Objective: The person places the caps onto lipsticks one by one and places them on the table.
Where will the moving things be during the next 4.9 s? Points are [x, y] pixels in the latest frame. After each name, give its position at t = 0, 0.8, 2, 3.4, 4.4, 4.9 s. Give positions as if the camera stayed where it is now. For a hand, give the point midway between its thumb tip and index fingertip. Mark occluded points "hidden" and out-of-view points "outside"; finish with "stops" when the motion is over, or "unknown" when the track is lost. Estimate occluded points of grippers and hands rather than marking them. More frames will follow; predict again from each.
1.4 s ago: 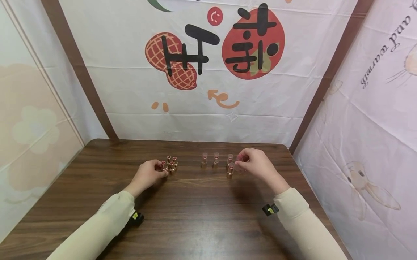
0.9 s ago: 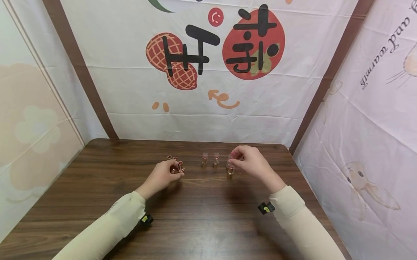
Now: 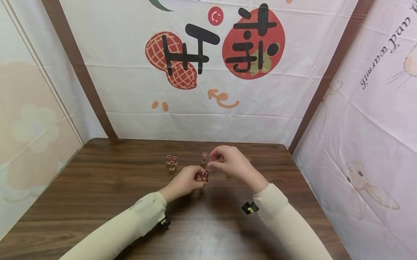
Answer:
gold lipstick tube: [205, 176] [207, 175] [209, 176] [216, 173] stops
clear lipstick cap: [208, 165] [208, 169] [210, 171] [217, 168] stops
left hand: [198, 180] [200, 179] [202, 179] [209, 173] [211, 176] [202, 177]
right hand: [201, 162] [199, 168] [201, 169] [213, 162] stops

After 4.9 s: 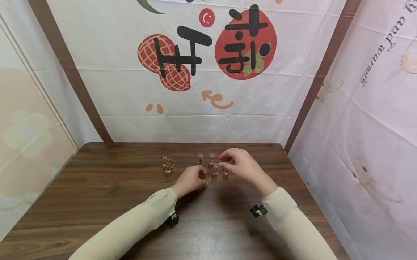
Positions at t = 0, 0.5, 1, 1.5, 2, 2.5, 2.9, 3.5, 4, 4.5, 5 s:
left hand: [198, 178] [180, 180] [159, 177] [154, 173] [157, 172] [157, 172] [157, 172] [158, 172] [159, 172] stops
right hand: [211, 162] [215, 163] [217, 162] [222, 158] [228, 155] [233, 154] [236, 156] [235, 157] [236, 158] stops

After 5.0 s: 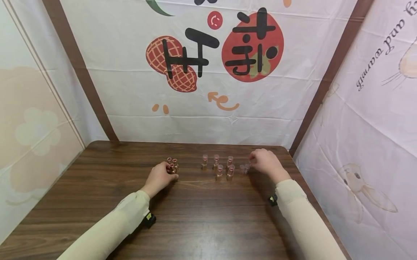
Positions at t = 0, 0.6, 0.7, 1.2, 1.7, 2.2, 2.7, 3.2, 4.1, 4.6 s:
gold lipstick tube: [174, 170] [174, 169] [174, 169] [174, 170] [180, 170] [196, 174] [205, 175] stops
clear lipstick cap: [251, 161] [248, 158] [247, 156] [237, 153] [227, 151] [218, 153] [212, 156] [207, 164] [208, 168] [209, 169]
left hand: [165, 172] [166, 173] [166, 172] [166, 173] [173, 173] [188, 177] [197, 178] [198, 177] stops
right hand: [242, 161] [241, 157] [239, 155] [231, 151] [222, 149] [211, 150] [204, 153] [200, 161] [200, 165] [200, 166]

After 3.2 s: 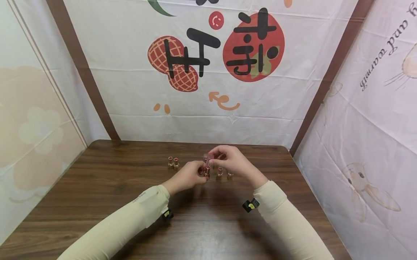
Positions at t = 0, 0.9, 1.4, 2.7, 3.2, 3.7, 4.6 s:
left hand: [199, 176] [200, 173] [201, 173] [199, 171] [198, 174] [196, 173] [170, 170]
right hand: [200, 160] [200, 164] [201, 165] [208, 161] [213, 160] [214, 160] [220, 158]

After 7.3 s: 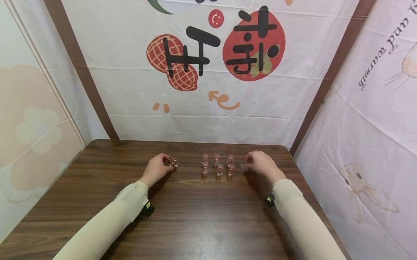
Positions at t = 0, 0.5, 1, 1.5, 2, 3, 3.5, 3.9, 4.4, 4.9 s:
gold lipstick tube: [169, 161] [169, 161] [168, 161] [169, 159] [187, 171] [203, 180] [203, 180] [204, 180] stops
clear lipstick cap: [248, 165] [250, 162] [247, 159] [241, 158] [229, 161] [204, 168] [204, 169] [206, 171] stops
left hand: [163, 163] [163, 164] [162, 164] [164, 163] [180, 174] [196, 184] [196, 183] [197, 182] stops
right hand: [238, 163] [241, 159] [236, 156] [231, 155] [220, 157] [198, 165] [197, 168] stops

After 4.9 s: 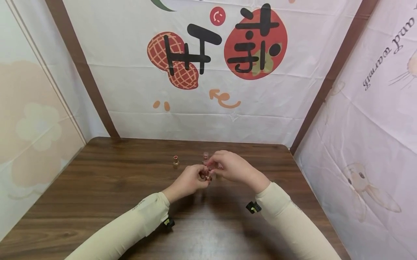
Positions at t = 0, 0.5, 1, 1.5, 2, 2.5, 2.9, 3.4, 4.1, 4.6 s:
gold lipstick tube: [208, 176] [210, 176] [212, 176] [216, 176] [222, 178] [225, 179] [228, 180] stops
clear lipstick cap: [210, 171] [212, 171] [214, 171] [218, 171] [223, 172] [227, 173] stops
left hand: [201, 179] [204, 179] [207, 179] [209, 180] [216, 181] [219, 182] [220, 184] [220, 186] [205, 184] [187, 175]
right hand: [201, 169] [204, 169] [205, 168] [210, 163] [214, 160] [215, 161] [217, 161] [216, 161] [220, 159] [227, 158]

